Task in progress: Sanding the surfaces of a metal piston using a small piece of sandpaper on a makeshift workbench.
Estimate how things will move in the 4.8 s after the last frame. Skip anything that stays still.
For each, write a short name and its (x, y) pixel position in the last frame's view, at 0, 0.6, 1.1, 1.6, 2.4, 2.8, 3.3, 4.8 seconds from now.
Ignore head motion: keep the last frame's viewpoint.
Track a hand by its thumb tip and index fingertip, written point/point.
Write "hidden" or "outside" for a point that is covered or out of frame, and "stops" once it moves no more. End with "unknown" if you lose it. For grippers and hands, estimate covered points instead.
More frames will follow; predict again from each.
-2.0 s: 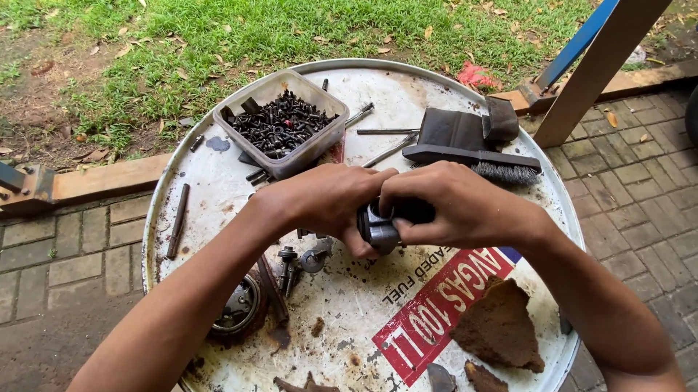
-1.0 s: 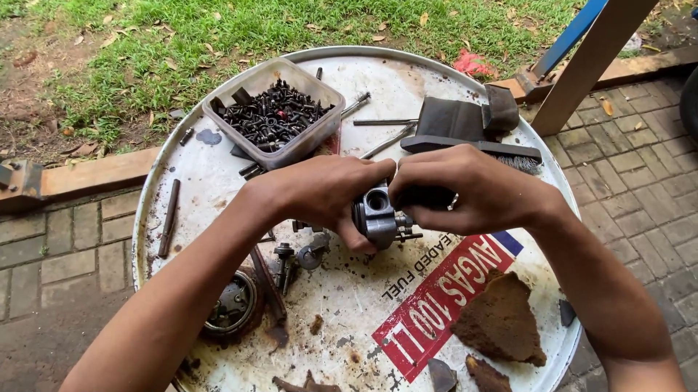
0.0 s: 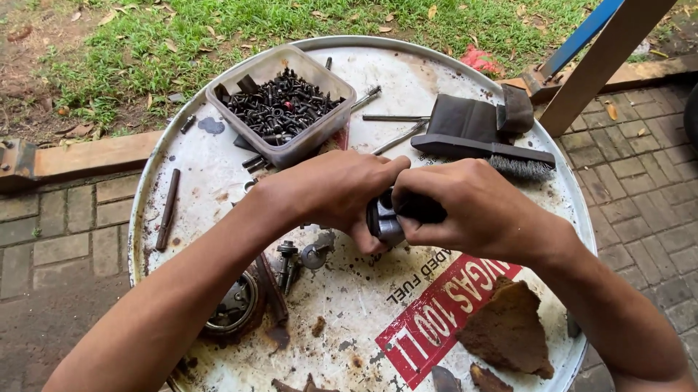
small dark piece of sandpaper: (419, 207) (411, 211) (412, 214) (412, 206) (422, 200) (428, 203) (403, 203) (399, 203)
left hand: (376, 248)/(392, 187) (371, 247)/(391, 186) (368, 245)/(392, 184) (372, 247)/(392, 192) (375, 248)/(391, 192) (375, 250)/(392, 189) (370, 250)/(391, 197) (367, 260)/(390, 185)
right hand: (399, 221)/(390, 194) (394, 226)/(395, 202) (395, 232)/(395, 205) (393, 225)/(391, 201) (405, 221)/(390, 197) (407, 219)/(385, 203) (378, 215)/(372, 189) (375, 232)/(362, 138)

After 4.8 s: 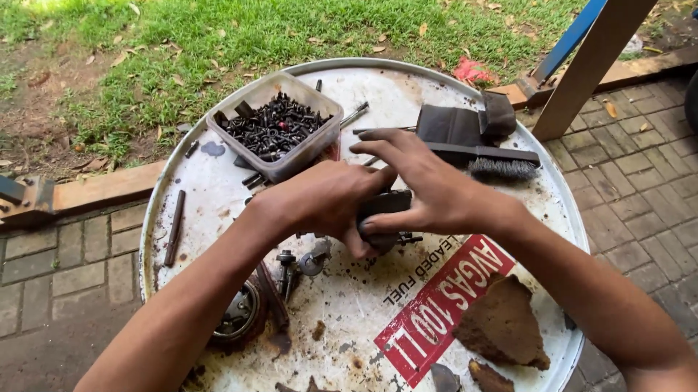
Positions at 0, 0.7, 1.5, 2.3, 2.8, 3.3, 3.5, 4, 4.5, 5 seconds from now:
small dark piece of sandpaper: (385, 206) (397, 200) (412, 201) (393, 207) (404, 205) (401, 209) (388, 210) (396, 210) stops
left hand: (362, 263)/(378, 191) (366, 259)/(371, 198) (371, 251)/(381, 189) (379, 259)/(400, 186) (373, 262)/(399, 185) (379, 260)/(386, 196) (380, 258)/(376, 209) (381, 256)/(382, 207) (384, 253)/(392, 195) (383, 262)/(396, 199)
right hand: (363, 234)/(347, 149) (384, 224)/(359, 159) (398, 211)/(394, 202) (377, 222)/(372, 214) (395, 226)/(361, 202) (385, 226)/(368, 216) (371, 223)/(354, 206) (382, 229)/(357, 204) (385, 228)/(362, 192) (384, 228)/(360, 199)

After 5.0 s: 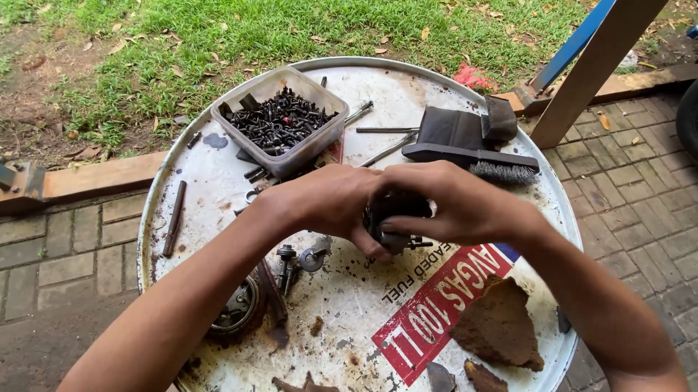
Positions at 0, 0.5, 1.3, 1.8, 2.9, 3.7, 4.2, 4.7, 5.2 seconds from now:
small dark piece of sandpaper: (398, 207) (389, 210) (392, 209) (384, 213) (428, 209) (407, 213) (417, 213) (428, 209) (392, 197)
left hand: (384, 260)/(399, 198) (383, 265)/(386, 210) (382, 262)/(378, 216) (375, 264)/(378, 215) (382, 262)/(417, 176) (384, 271)/(395, 202) (384, 271)/(393, 206) (386, 271)/(390, 204) (369, 258)/(365, 216)
right hand: (387, 226)/(366, 196) (374, 223)/(364, 202) (373, 223)/(369, 201) (365, 226)/(357, 202) (397, 224)/(390, 222) (385, 225)/(381, 203) (395, 227)/(389, 214) (402, 229)/(393, 217) (374, 229)/(373, 218)

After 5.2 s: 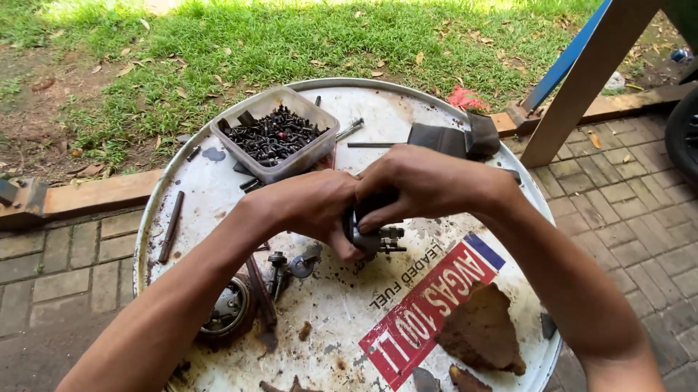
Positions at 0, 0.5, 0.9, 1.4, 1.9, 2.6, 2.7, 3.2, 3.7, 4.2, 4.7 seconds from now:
small dark piece of sandpaper: (376, 203) (378, 202) (382, 198) (374, 202) (378, 197) (375, 200) (389, 199) (382, 195) (396, 178) (396, 201) (389, 212)
left hand: (356, 262)/(353, 223) (357, 257)/(361, 208) (361, 262)/(365, 208) (358, 257)/(363, 205) (359, 266)/(362, 209) (361, 263)/(361, 203) (364, 266)/(362, 208) (363, 263)/(362, 211) (362, 268)/(368, 203) (364, 265)/(368, 201) (363, 263)/(366, 207)
right hand: (359, 232)/(359, 223) (361, 225)/(345, 218) (366, 227)/(355, 215) (356, 222)/(340, 216) (360, 225)/(349, 212) (356, 224)/(351, 213) (366, 226)/(354, 218) (366, 225)/(357, 214) (380, 195)/(370, 194) (380, 216)/(370, 216) (376, 221)/(364, 215)

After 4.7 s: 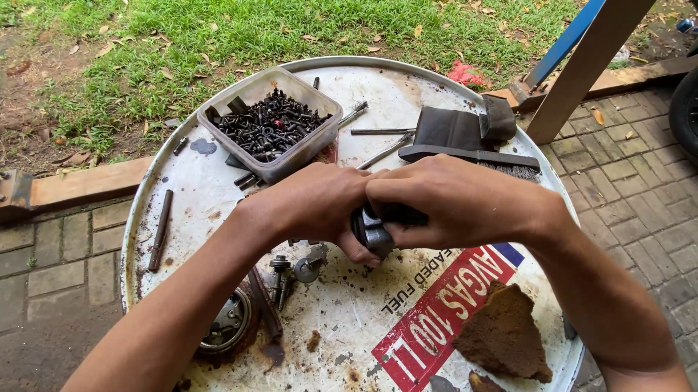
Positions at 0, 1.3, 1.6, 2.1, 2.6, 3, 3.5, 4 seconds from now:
small dark piece of sandpaper: (405, 215) (395, 211) (413, 200) (407, 203) (403, 217) stops
left hand: (375, 269)/(376, 206) (365, 250)/(373, 205) (366, 255)/(381, 205) (354, 254)/(383, 201) (361, 265)/(375, 204) (353, 261)/(370, 202) stops
right hand: (390, 225)/(375, 218) (383, 228)/(387, 222) (397, 218)/(379, 210) (394, 216)/(350, 192) (396, 237)/(391, 210) (393, 242)/(395, 212) (397, 235)/(390, 213) (397, 238)/(389, 212)

